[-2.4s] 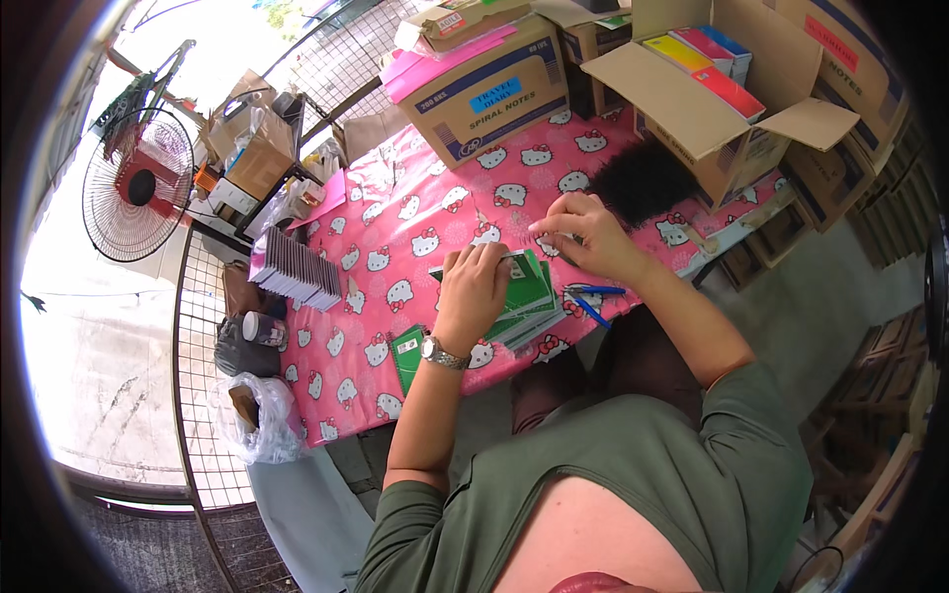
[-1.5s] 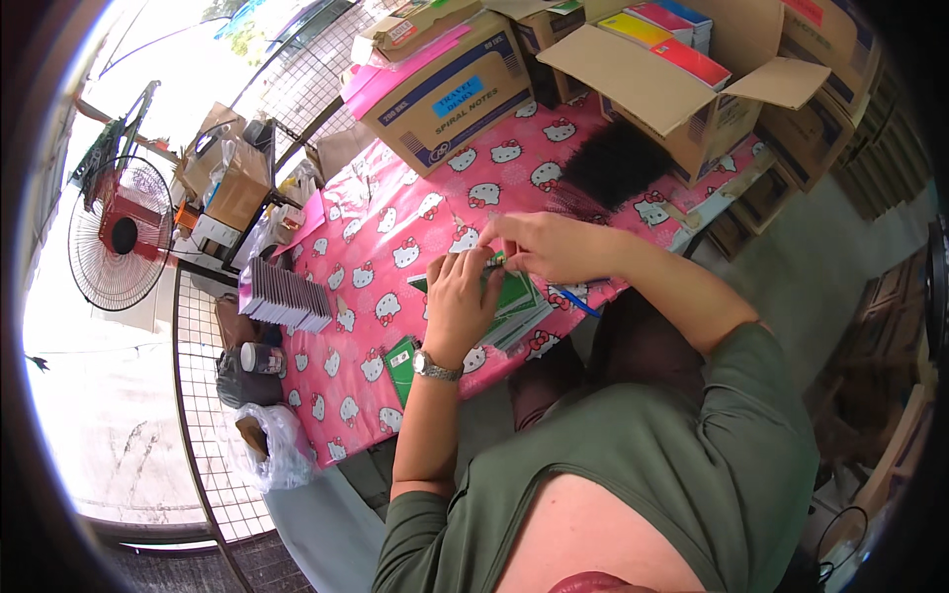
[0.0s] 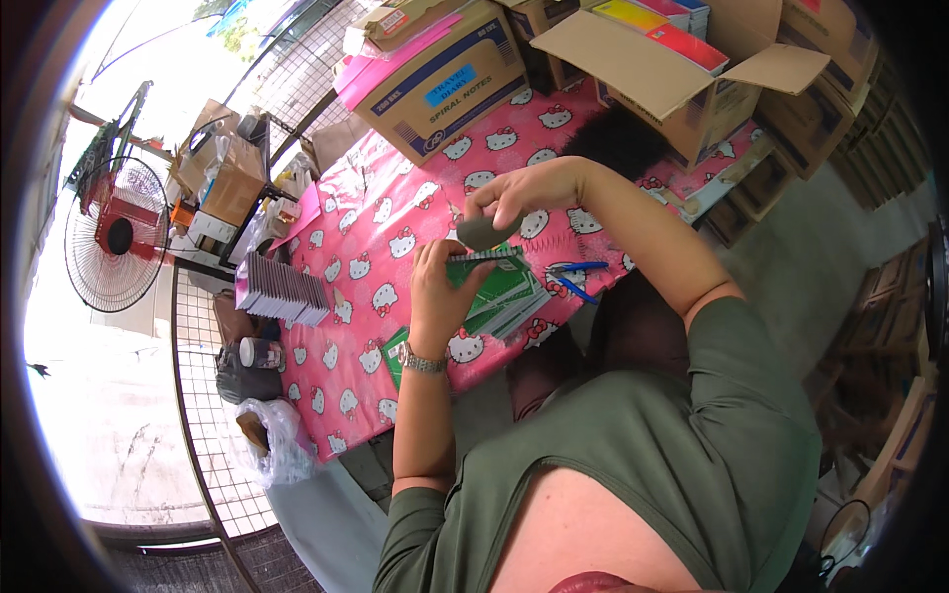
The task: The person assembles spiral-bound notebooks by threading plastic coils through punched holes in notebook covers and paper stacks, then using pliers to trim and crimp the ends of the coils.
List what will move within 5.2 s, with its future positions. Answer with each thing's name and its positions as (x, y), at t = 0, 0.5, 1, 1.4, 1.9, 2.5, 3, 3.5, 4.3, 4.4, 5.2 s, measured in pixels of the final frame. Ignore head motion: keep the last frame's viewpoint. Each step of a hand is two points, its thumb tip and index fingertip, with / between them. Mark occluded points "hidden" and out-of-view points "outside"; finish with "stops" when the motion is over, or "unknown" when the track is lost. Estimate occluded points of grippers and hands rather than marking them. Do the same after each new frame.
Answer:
green notebook: (480, 268) (468, 264) (460, 250) (449, 259) (464, 256) (424, 262) (412, 262) (362, 345) (405, 360) (389, 363) (389, 363)
green notebook: (498, 289) (498, 289) (498, 289) (498, 289) (498, 289) (498, 289) (498, 289) (498, 289) (498, 289) (498, 289) (468, 282)
blue-handled pliers: (571, 277) (571, 277) (571, 277) (562, 289) (447, 321) (451, 319) (450, 317) (569, 244) (571, 286) stops
dark gray rubber pad: (483, 231) (456, 229) (620, 226) (631, 220) stops
black spiral coil: (522, 251) (476, 248) (464, 227) (462, 223) (476, 231) (450, 235) (438, 237) (368, 331) hidden hidden hidden
black spiral coil: hidden hidden hidden hidden hidden hidden hidden hidden (561, 207) (558, 202) (542, 238)
left hand: (483, 263)/(460, 250) (462, 262)/(449, 252) (442, 261)/(442, 256) (440, 255)/(439, 248) (451, 270)/(447, 259) (442, 278)/(431, 264) (428, 289)/(415, 275) (353, 331)/(352, 324) (407, 337)/(385, 325) (415, 310)/(394, 298) (506, 297)/(502, 278)
right hand: (493, 225)/(473, 231) (471, 218)/(459, 231) (617, 240)/(623, 211) (579, 293)/(576, 255) (502, 312)/(491, 264) (494, 316)/(480, 276) (483, 323)/(467, 279) (561, 265)/(564, 240) (566, 218)/(569, 204) (563, 212)/(566, 200) (523, 244)/(512, 231)

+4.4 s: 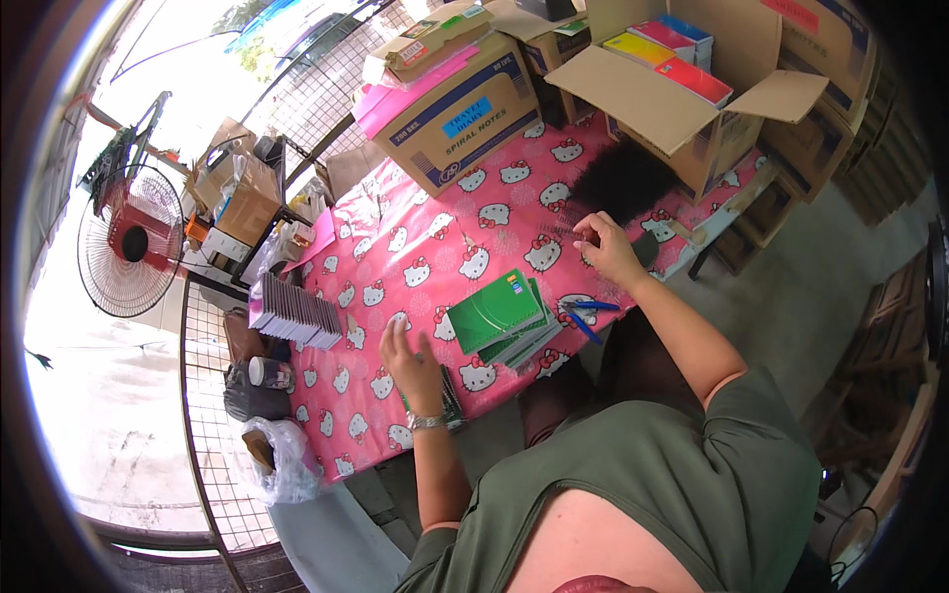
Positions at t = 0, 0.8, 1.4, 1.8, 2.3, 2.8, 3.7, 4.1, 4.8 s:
black spiral coil: (572, 234) (559, 269) (548, 262) (546, 261) (561, 237) (578, 239) (547, 262) (540, 265) (537, 271)
left hand: (431, 337)/(410, 324) (522, 326)/(519, 308) (517, 314)/(516, 299) (514, 308)/(513, 297) (514, 309)/(513, 298) (519, 319)/(513, 298) (491, 291)/(494, 276) (495, 290)/(496, 275) (507, 288)/(504, 271)
right hand: (577, 244)/(580, 233) (541, 275)/(530, 263) (540, 270)/(529, 260) (540, 266)/(529, 258) (564, 233)/(551, 225) (576, 232)/(564, 208) (538, 263)/(521, 256) (546, 263)/(520, 260) (535, 281)/(520, 259)

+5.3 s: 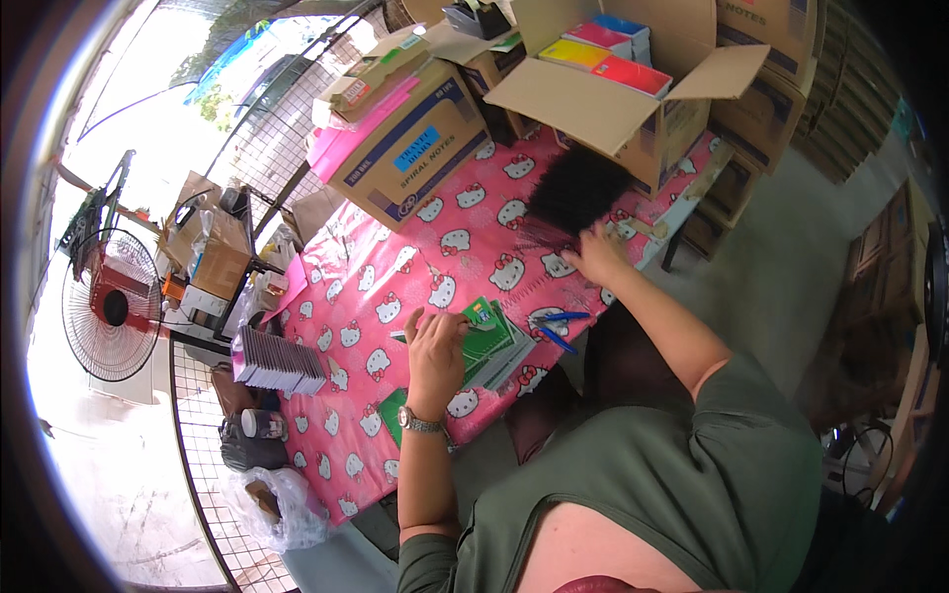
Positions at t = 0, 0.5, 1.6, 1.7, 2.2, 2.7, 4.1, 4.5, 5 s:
green notebook: (448, 326) (471, 334) (460, 322) (463, 320) (466, 320) (466, 326) (444, 320) (441, 314) (446, 312)
blue-handled pliers: (555, 326) (555, 326) (555, 326) (555, 326) (555, 326) (555, 326) (550, 325) (424, 369) (408, 385)
dark gray rubber pad: (599, 249) (502, 310) (489, 288) (487, 279) (488, 284) (476, 282) (504, 302) stops
black spiral coil: (501, 322) (529, 326) (520, 294) (512, 297) (503, 296) (501, 303) (441, 300) stops
left hand: (462, 331)/(459, 317) (478, 336)/(464, 323) (461, 324)/(437, 320) (461, 320)/(437, 319) (465, 322)/(439, 323) (464, 323)/(442, 322) (425, 327)/(424, 326) (425, 330)/(417, 325) (429, 345)/(424, 333)
right hand: (563, 254)/(577, 238) (516, 314)/(481, 312) (500, 285)/(472, 295) (498, 282)/(472, 292) (503, 265)/(472, 283) (482, 285)/(461, 296) (568, 331)/(563, 300) (483, 367)/(461, 321) (468, 374)/(442, 335)

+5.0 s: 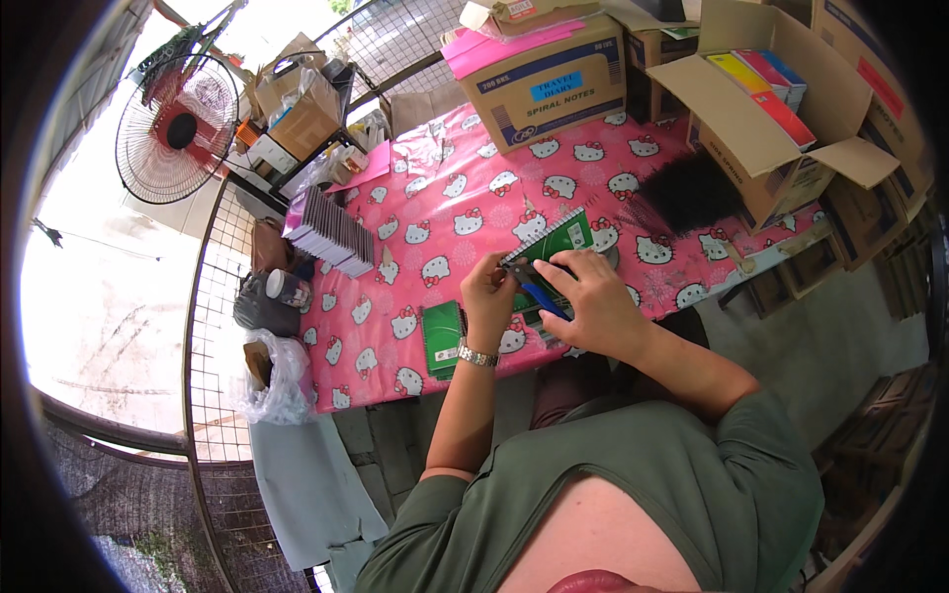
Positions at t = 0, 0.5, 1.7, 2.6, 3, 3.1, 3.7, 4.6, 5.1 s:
green notebook: (552, 243) (441, 296) (442, 333) stops
green notebook: (531, 296) (531, 296) (567, 246) (570, 252) (573, 255) (578, 256) (577, 260) (573, 264) (564, 260)
blue-handled pliers: (540, 292) (630, 256) (700, 283) stops
dark gray rubber pad: (611, 258) (611, 258) (611, 258) hidden hidden hidden (593, 269) (604, 234) (566, 237)
black spiral coil: (544, 233) (419, 293) hidden hidden hidden hidden hidden hidden hidden
black spiral coil: hidden hidden (611, 245) (589, 253) (586, 254) (587, 254) (590, 274) (599, 273) (584, 260)
left hand: (511, 270)/(511, 255) (426, 317)/(419, 308) (542, 261)/(545, 245) (559, 261)/(562, 247) (563, 263)/(563, 242) (566, 264)/(566, 243) (564, 266)/(565, 256) (556, 269)/(547, 249) (532, 264)/(528, 249)
right hand: (548, 312)/(542, 263) (626, 281)/(632, 246) (608, 248)/(601, 225) (600, 254)/(580, 242) (593, 260)/(580, 246) (594, 260)/(583, 243) (585, 288)/(584, 269) (598, 244)/(568, 240) (575, 241)/(545, 235)

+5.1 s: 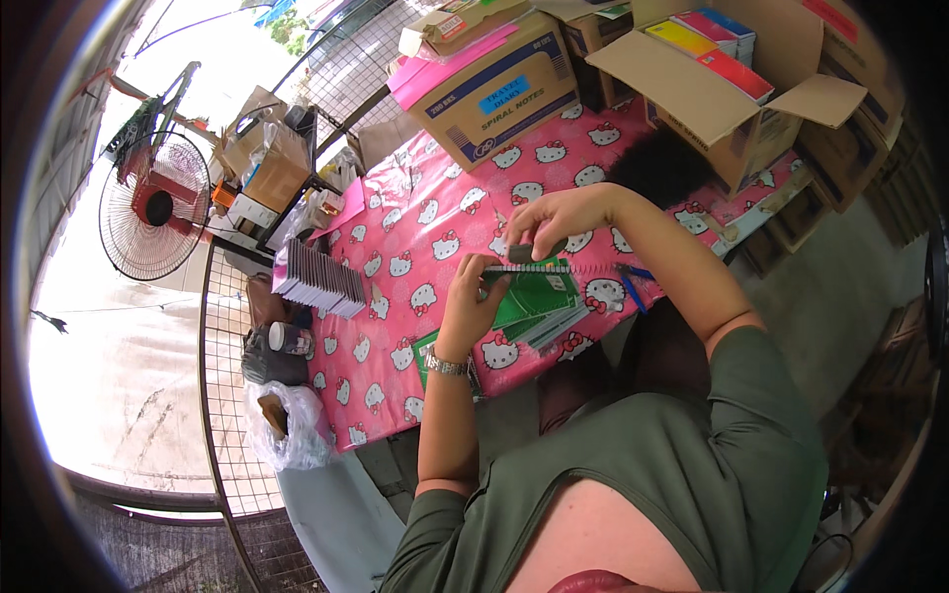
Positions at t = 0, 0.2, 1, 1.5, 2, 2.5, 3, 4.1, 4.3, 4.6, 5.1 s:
green notebook: (523, 276) (527, 275) (512, 254) (513, 246) (484, 268) (442, 358) stops
green notebook: (528, 301) (528, 301) (528, 301) (528, 301) (528, 301) (528, 301) (519, 287) (507, 283) (509, 281) (510, 281) (518, 279)
blue-handled pliers: (632, 280) (632, 280) (632, 280) (520, 299) (557, 286) (642, 283) stops
dark gray rubber pad: (523, 252) (520, 252) (596, 262) stops
black spiral coil: (550, 268) (550, 269) (502, 239) (505, 239) (485, 263) hidden hidden hidden hidden hidden hidden
black spiral coil: hidden hidden hidden hidden hidden hidden hidden (602, 192) (613, 231) (610, 216) (609, 212)
left hand: (505, 280)/(498, 267) (508, 279)/(499, 263) (483, 272)/(482, 267) (489, 277)/(485, 267) (456, 304)/(453, 291) (433, 335)/(431, 323) (546, 319)/(544, 300) (533, 279)/(531, 262) stops
right hand: (536, 253)/(508, 251) (533, 250)/(507, 248) (599, 275)/(608, 234) (538, 316)/(524, 268) (564, 296)/(551, 264) (624, 227)/(626, 210) (621, 196)/(617, 185) (616, 201)/(611, 197) (623, 245)/(619, 241) (620, 235)/(615, 217) (626, 211)/(615, 205)

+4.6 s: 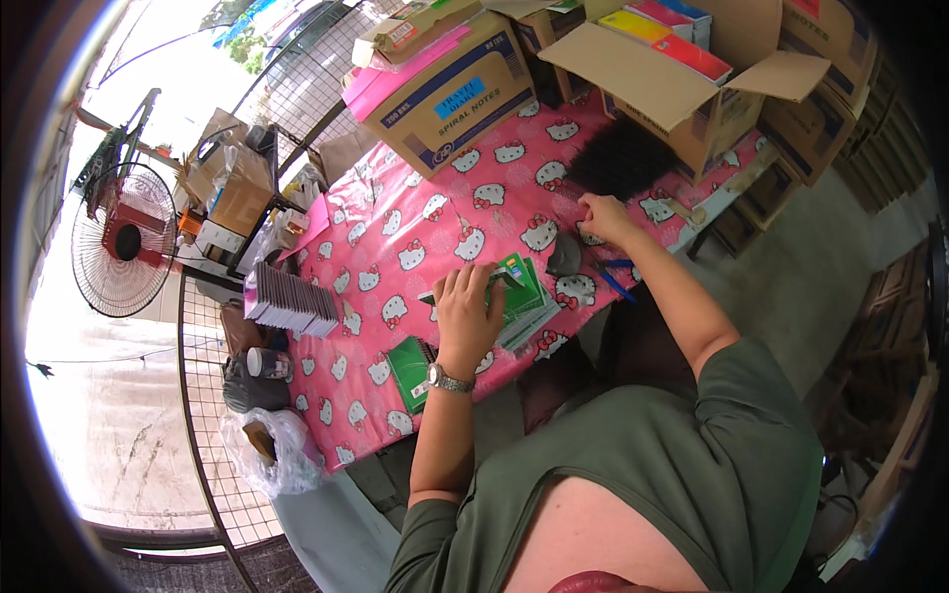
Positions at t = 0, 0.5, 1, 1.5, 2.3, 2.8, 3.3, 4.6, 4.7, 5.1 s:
green notebook: (474, 286) (483, 282) (476, 282) (441, 296) stops
black spiral coil: (575, 211) (574, 206) (543, 189) (466, 232) (464, 219) (463, 217) (470, 223) (463, 214) (465, 214) (475, 225)
left hand: (496, 283)/(493, 267) (499, 280)/(497, 264) (500, 273)/(496, 261) (496, 250)/(491, 255) (490, 231)/(484, 233) (493, 229)/(487, 231) (493, 230)/(484, 231) stops
right hand: (587, 228)/(581, 210) (590, 204)/(579, 198) (550, 182)/(536, 179) (499, 237)/(485, 229) (497, 223)/(483, 209) (497, 218)/(502, 208) (494, 219)/(492, 205) (491, 225)/(490, 212) (490, 222)/(484, 208) (494, 228)/(490, 214)

